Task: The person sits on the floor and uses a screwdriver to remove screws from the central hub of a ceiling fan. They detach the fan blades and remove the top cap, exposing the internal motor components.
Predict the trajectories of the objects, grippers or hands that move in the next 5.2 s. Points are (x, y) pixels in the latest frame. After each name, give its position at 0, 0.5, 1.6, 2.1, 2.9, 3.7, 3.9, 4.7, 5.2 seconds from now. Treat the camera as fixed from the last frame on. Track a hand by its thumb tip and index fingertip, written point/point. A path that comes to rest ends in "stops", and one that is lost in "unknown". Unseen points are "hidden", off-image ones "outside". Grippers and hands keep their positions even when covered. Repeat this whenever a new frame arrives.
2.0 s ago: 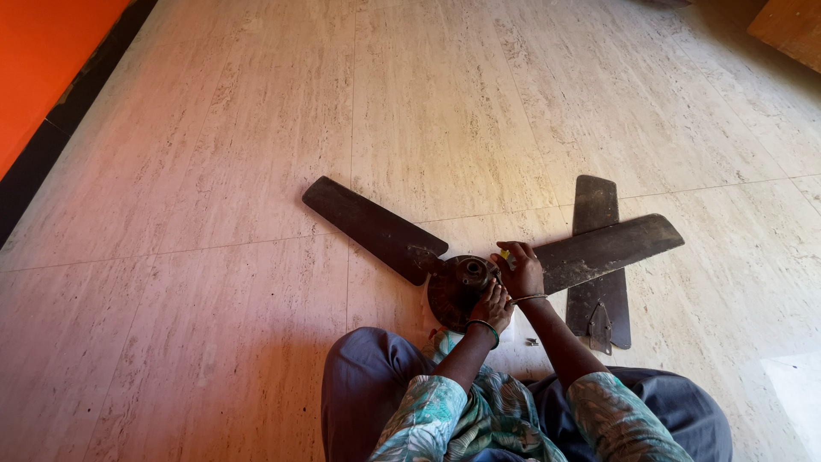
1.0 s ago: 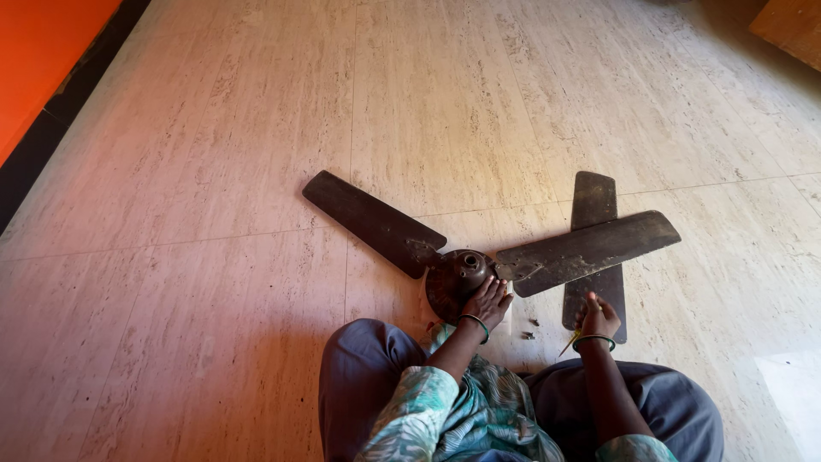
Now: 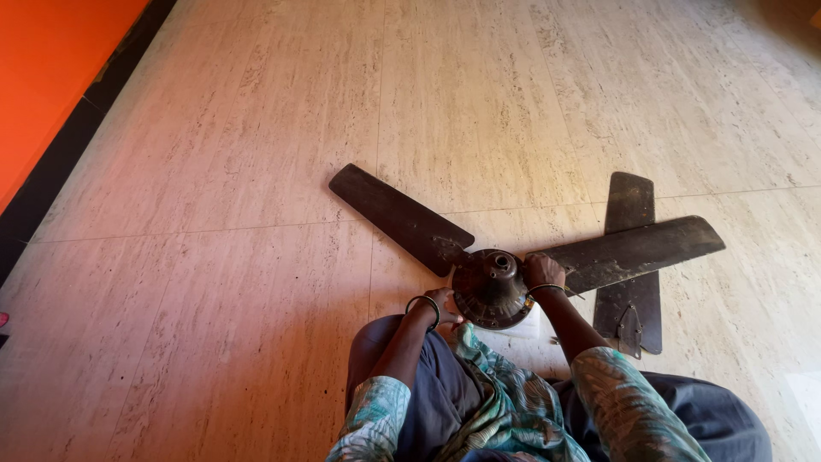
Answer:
yellow-handled screwdriver: (566, 287) hidden hidden hidden (564, 267) (566, 267) (568, 266) (584, 290) (594, 305)
left hand: (461, 323)/(452, 289) (462, 323)/(450, 290) (460, 331)/(449, 286) (456, 336)/(451, 287) (451, 308)/(446, 255) (453, 317)/(451, 275) stops
right hand: (521, 264)/(528, 266) (524, 270)/(523, 266) (524, 268)/(526, 263) (521, 269)/(523, 264) (521, 268)/(521, 261) (523, 269)/(520, 258) (524, 263)/(523, 259) (544, 335)/(540, 332) (574, 292)/(577, 293)

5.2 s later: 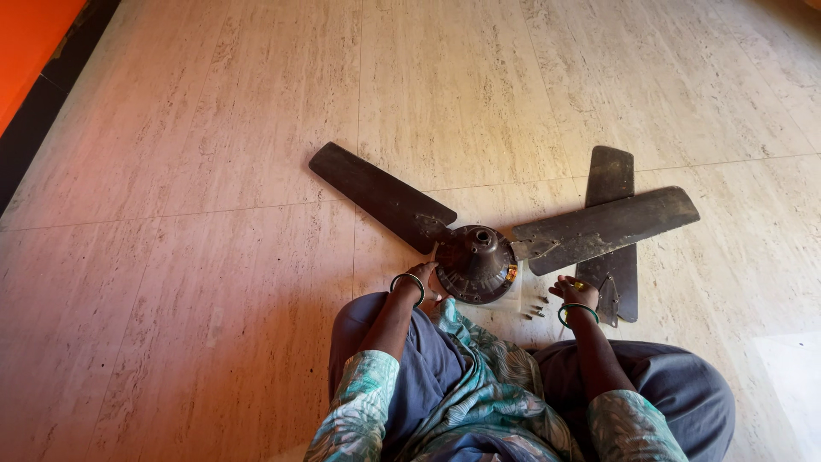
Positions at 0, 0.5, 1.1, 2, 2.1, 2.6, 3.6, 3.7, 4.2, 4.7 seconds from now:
dark brown fan blade: (608, 228) (622, 230) (641, 212) (626, 225) stops
yellow-handled screwdriver: (577, 285) (577, 279) (605, 280) (646, 281) (645, 279) (648, 277) (655, 273) (654, 273) (649, 274) (645, 275)
left hand: (439, 299)/(435, 261) (439, 301)/(437, 262) (442, 304)/(435, 262) (452, 303)/(432, 266) (465, 305)/(440, 271) (480, 307)/(435, 265) (451, 291)/(452, 230) (445, 286)/(459, 227) (466, 291)/(437, 245) (485, 307)/(442, 255)
right hand: (559, 272)/(561, 273) (552, 267)/(558, 264) (646, 275)/(646, 262) (643, 289)/(641, 268) (640, 290)/(638, 267) (641, 286)/(635, 267) (643, 263)/(646, 262) (640, 261)/(651, 259) (634, 262)/(657, 258) (630, 271)/(647, 257)

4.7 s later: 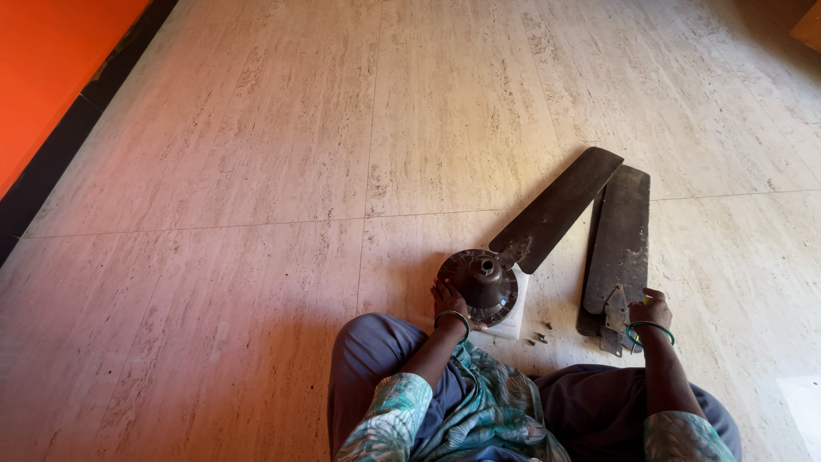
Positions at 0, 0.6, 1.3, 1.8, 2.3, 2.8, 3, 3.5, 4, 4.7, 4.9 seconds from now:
yellow-handled screwdriver: (645, 302) (637, 307) (628, 314) (630, 311) (624, 309) (629, 313) (638, 323) (617, 309) (621, 312) (628, 299) (629, 299)
left hand: (485, 331)/(444, 278) (469, 332)/(446, 269) (461, 330)/(449, 266) (478, 331)/(445, 273) (477, 334)/(445, 273) (474, 332)/(447, 270) (473, 331)/(449, 268) (482, 333)/(449, 269) stops
right hand: (630, 298)/(647, 284) (625, 298)/(641, 283) (619, 294)/(650, 279) (627, 287)/(643, 276) (627, 287)/(639, 279) (631, 290)/(638, 278) (637, 300)/(639, 285) (616, 291)/(628, 281) (625, 287)/(636, 280) stops

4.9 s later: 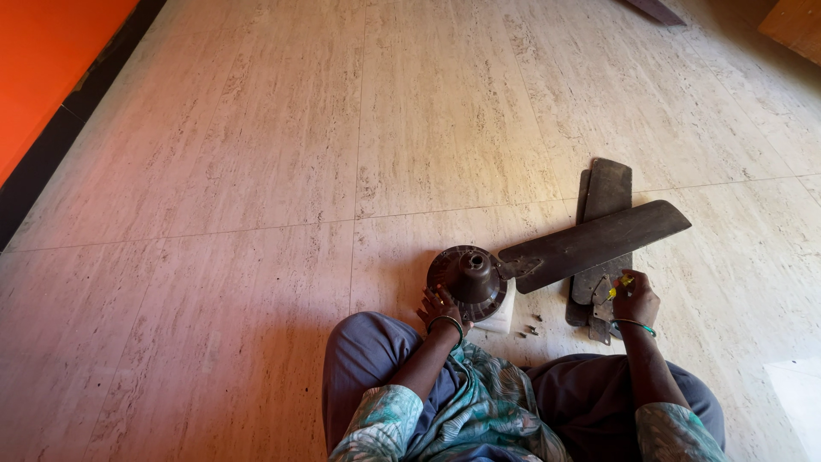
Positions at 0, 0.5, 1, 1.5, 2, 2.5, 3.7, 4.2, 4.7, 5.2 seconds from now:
yellow-handled screwdriver: (613, 290) (612, 287) (611, 284) (579, 278) (514, 280) stops
right hand: (616, 276)/(625, 269) (616, 273)/(623, 268) (616, 270)/(627, 267) (588, 274)/(599, 266) (519, 277)/(524, 263) (523, 273)/(519, 257) (514, 271)/(516, 260) (515, 272)/(512, 261) (514, 273)/(504, 258) (513, 269)/(507, 255)

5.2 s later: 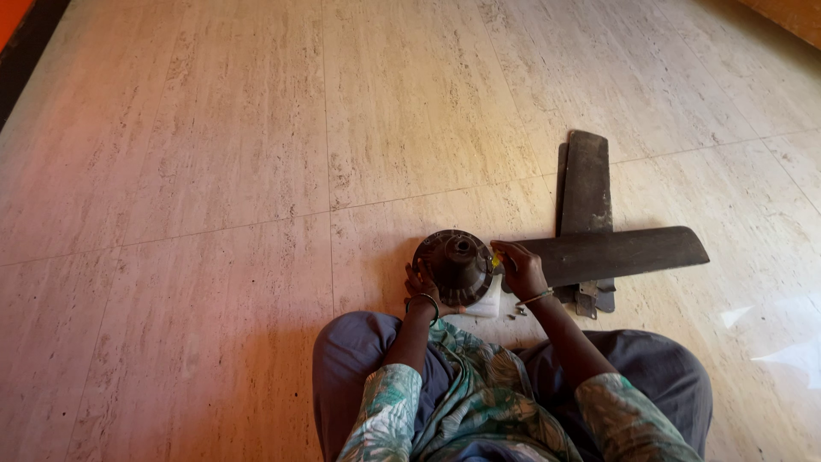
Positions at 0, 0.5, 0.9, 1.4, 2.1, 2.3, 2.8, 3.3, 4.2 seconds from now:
yellow-handled screwdriver: (496, 262) (501, 266) (511, 271) (506, 271) (502, 271) (503, 272) (493, 265) stops
left hand: (465, 312)/(417, 260) (465, 312)/(418, 258) (464, 313)/(422, 257) (464, 312)/(423, 259) (424, 320)/(418, 279) (419, 303)/(410, 271) (416, 296)/(414, 268) stops
right hand: (499, 254)/(492, 240) (509, 267)/(503, 257) (526, 276)/(526, 266) (511, 285)/(518, 262) (500, 289)/(512, 263) (505, 281)/(510, 259) (498, 259)/(492, 251) stops

